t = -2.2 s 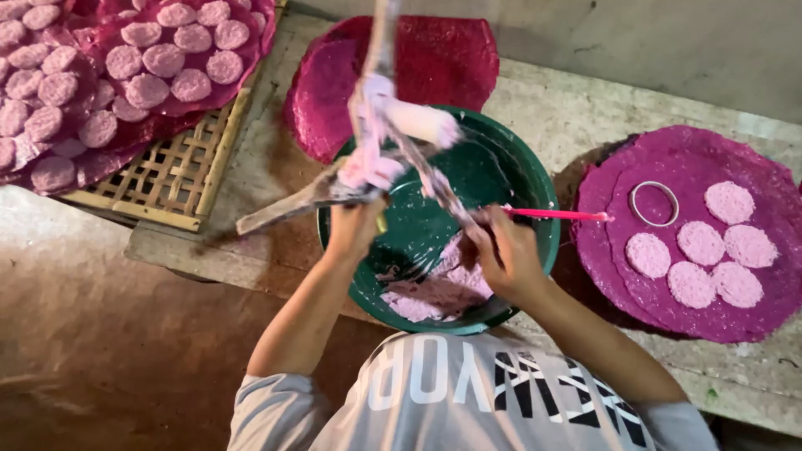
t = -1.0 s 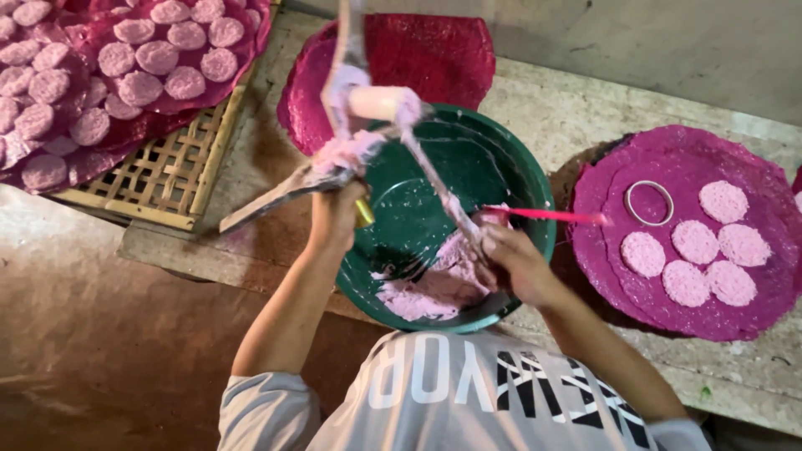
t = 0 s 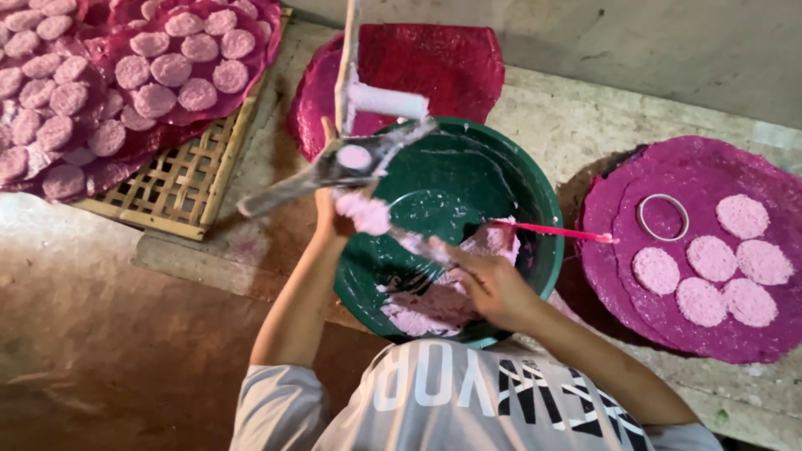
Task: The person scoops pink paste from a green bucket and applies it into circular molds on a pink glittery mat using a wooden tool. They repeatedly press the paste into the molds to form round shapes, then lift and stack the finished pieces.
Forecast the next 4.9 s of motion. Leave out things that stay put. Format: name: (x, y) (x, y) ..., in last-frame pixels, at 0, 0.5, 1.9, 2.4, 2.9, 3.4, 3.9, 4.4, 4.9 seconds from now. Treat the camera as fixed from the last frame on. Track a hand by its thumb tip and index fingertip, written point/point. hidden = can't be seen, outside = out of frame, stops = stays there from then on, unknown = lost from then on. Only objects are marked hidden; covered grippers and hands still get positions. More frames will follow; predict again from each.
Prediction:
wooden dough press with brass nozzle: (347, 157) (293, 148) (435, 222) (376, 171) (369, 160) (470, 256) (676, 364) (736, 338) outside
wooden scraping stick: (420, 246) (472, 144) (533, 249) (434, 188) (430, 219) (465, 244) (497, 266) stops
magenta mat with pink dough rounds: (704, 254) (704, 254) (704, 254) (704, 254) (704, 254) (704, 254) (704, 254) (704, 254) (648, 241)
stack of pink mesh mats: (687, 244) (687, 244) (687, 244) (687, 244) (687, 244) (687, 244) (687, 244) (687, 244) (640, 232)
left hand: (365, 172)/(353, 146) (330, 167)/(321, 153) (448, 251)/(447, 192) (396, 170)/(380, 137) (386, 170)/(365, 141) (458, 302)/(485, 285) (624, 385)/(638, 359) (737, 362)/(739, 326) (570, 192)/(558, 173)
right hand: (458, 271)/(443, 240) (503, 167)/(497, 149) (503, 258)/(506, 248) (476, 228)/(461, 191) (474, 256)/(463, 226) (639, 271)/(574, 201) (768, 418)/outside outside/(747, 353) (801, 405)/outside

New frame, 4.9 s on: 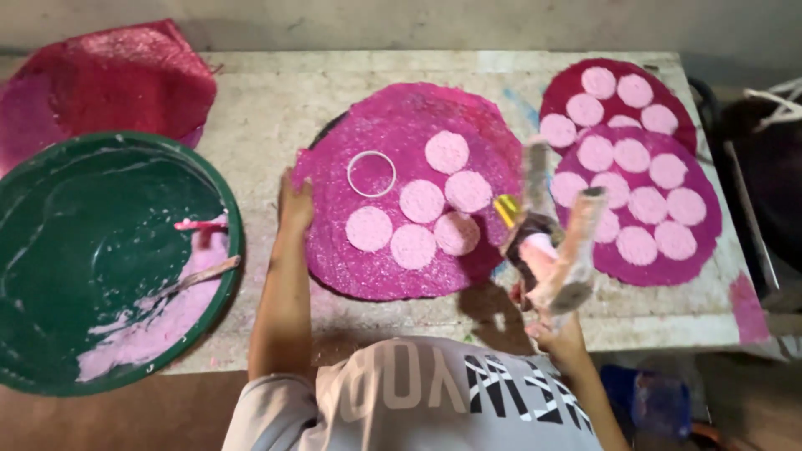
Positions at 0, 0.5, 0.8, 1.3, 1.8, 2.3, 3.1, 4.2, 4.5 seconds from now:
wooden dough press with brass nozzle: (549, 251) (547, 238) (528, 232) (528, 234) (433, 249) (421, 190) (388, 198) (393, 181) (385, 176)
white ring mold: (371, 174) (371, 174) (371, 174) (384, 222) stops
left hand: (306, 176)/(290, 159) (325, 264)/(301, 241) (361, 255)/(326, 206) (381, 251)/(369, 191) (325, 168)/(377, 134) (312, 168)/(320, 139) (286, 168)/(290, 160) (301, 148)/(316, 140) (289, 142)/(310, 134)
right hand: (528, 325)/(538, 292) (536, 295)/(538, 278) (514, 308)/(504, 265) (514, 306)/(505, 264) (504, 253)/(471, 293) (492, 181)/(484, 223) (426, 189)/(435, 230) (437, 183)/(454, 221) (429, 183)/(442, 213)

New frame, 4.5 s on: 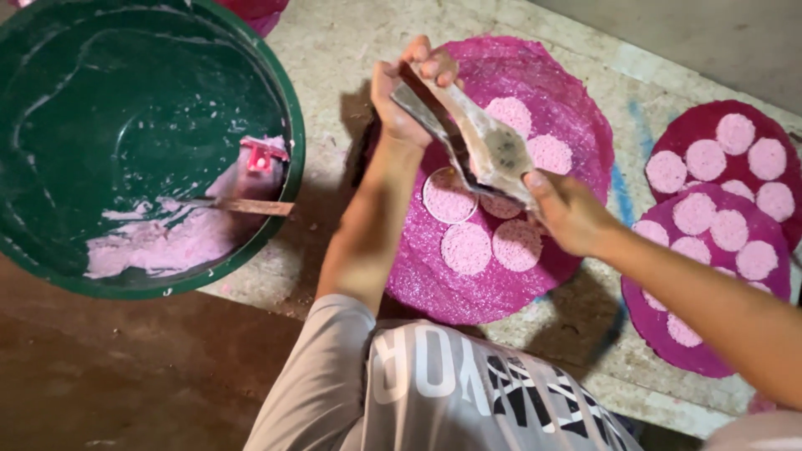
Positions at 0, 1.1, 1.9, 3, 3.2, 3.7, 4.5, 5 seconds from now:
wooden dough press with brass nozzle: (486, 148) (699, 293) (681, 303) (494, 201) (461, 179) (473, 167) (455, 155) (447, 166)
magenta mat with pink dough rounds: (491, 188) (491, 188) (483, 191) (505, 203) stops
stack of pink mesh mats: (489, 178) (489, 178) (471, 191) (493, 194) stops
left hand: (390, 58)/(423, 60) (434, 223)/(454, 151) (361, 196)/(358, 173) (380, 81)/(422, 102) (336, 92)/(366, 107) (369, 100)/(386, 115) (357, 77)/(376, 97) (351, 93)/(386, 80)
right hand: (532, 176)/(522, 209) (686, 367)/(644, 295) (673, 378)/(637, 300) (550, 211)/(526, 248) (516, 177)/(531, 228) (518, 180)/(545, 223) (506, 174)/(511, 203) (509, 200)/(497, 216)

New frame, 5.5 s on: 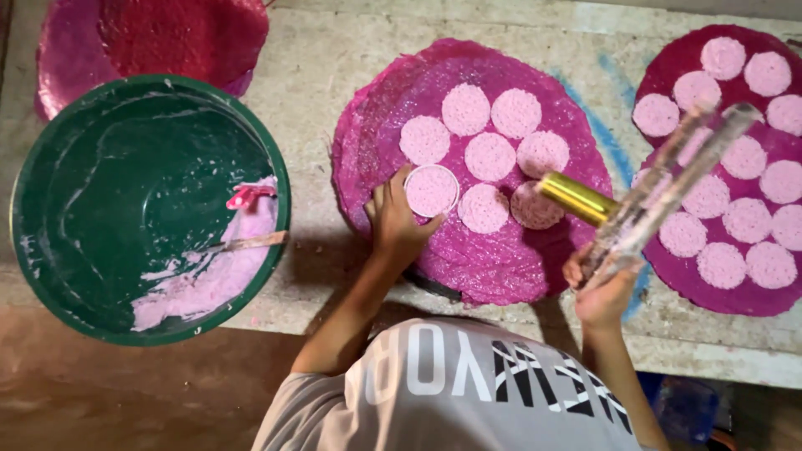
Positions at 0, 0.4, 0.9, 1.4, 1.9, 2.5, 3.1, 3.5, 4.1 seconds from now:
wooden dough press with brass nozzle: (639, 213) (668, 232) (664, 232) (654, 218) (304, 81) (279, 112) stops
white ring mold: (431, 190) (432, 188) (431, 196) (369, 225) (338, 270) (340, 265) stops
magenta mat with pink dough rounds: (482, 173) (482, 173) (482, 173) (482, 173) (482, 173) (482, 173) (492, 154) (507, 167) (498, 165)
left hand: (445, 217)/(408, 164) (440, 233)/(447, 202) (436, 233)/(422, 190) (394, 251)/(342, 209) (351, 295)/(302, 253) (338, 290)/(342, 256) (406, 162)/(395, 130) (417, 139)/(412, 120) (399, 134)/(403, 109)
right hand: (649, 269)/(588, 254) (670, 287)/(608, 273) (663, 291)/(602, 271) (637, 283)/(590, 253) (318, 127)/(335, 105) (328, 150)/(324, 146) (608, 165)/(618, 163) (610, 167)/(628, 166) (605, 154)/(612, 156)

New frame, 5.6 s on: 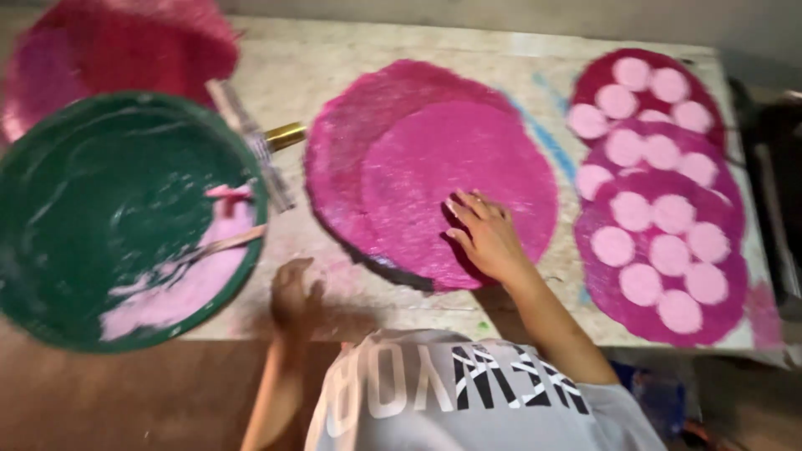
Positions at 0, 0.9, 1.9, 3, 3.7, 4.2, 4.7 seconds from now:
bright pink round mat: (457, 190) (432, 161) (506, 150) (448, 212) (442, 198) (403, 177) (348, 40)
dark red mesh mat: hidden (515, 233) (444, 202) (386, 157) (396, 267) (424, 212) (335, 60)
stack of pink mesh mats: (420, 169) (408, 187) (363, 171) stops
left hand: (319, 284)/(311, 262) (350, 216)/(342, 204) (459, 279)/(458, 238) (400, 259)/(403, 239) (377, 238)/(391, 225) (342, 249)/(335, 221) (329, 251)/(371, 236)
right hand: (452, 231)/(454, 204) (383, 218)/(392, 188) (590, 209)/(587, 184) (425, 262)/(421, 226) (430, 286)/(437, 256) (459, 187)/(459, 182) (417, 45)/(408, 38)

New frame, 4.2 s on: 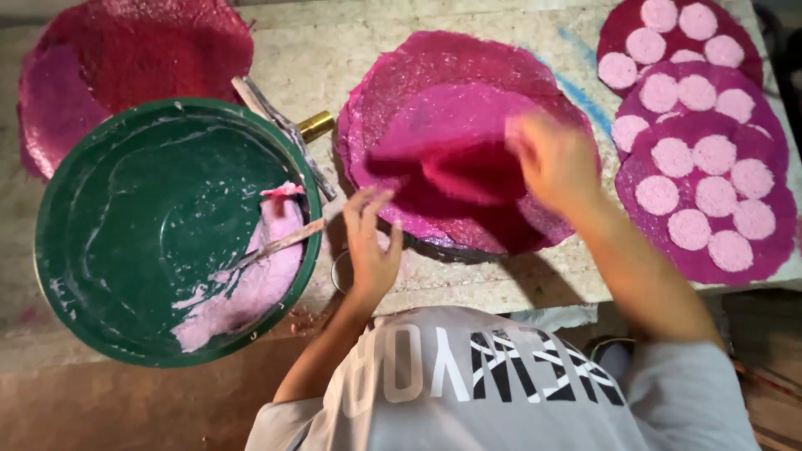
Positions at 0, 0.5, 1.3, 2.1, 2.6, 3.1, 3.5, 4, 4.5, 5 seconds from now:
bright pink round mat: (454, 140) outside (526, 175) (545, 151) (550, 135) (517, 134) (497, 164) (473, 136) (466, 136) (466, 139)
dark red mesh mat: (476, 175) (393, 10) (511, 264) (553, 228) (464, 213) (452, 209) (414, 222) hidden hidden hidden
stack of pink mesh mats: (461, 138) (461, 138) (461, 138) (461, 138) (461, 138) (461, 138) (461, 138) (459, 153) (451, 155) (451, 155)
left hand: (396, 222)/(388, 193) (389, 225)/(427, 205) (431, 180)/(430, 167) (465, 136)/(495, 129) (429, 134)/(428, 126) (409, 133)/(399, 106) (431, 118)/(422, 94) (416, 92)/(401, 54) (382, 108)/(386, 88) (377, 116)/(385, 89)
right hand: (517, 144)/(516, 139) outside (581, 254)/(569, 232) (675, 149)/(669, 130) (603, 221)/(589, 208) (550, 218)/(535, 205) (478, 249)/(479, 222) (558, 224)/(555, 209) (539, 219)/(533, 207) (538, 219)/(530, 208)

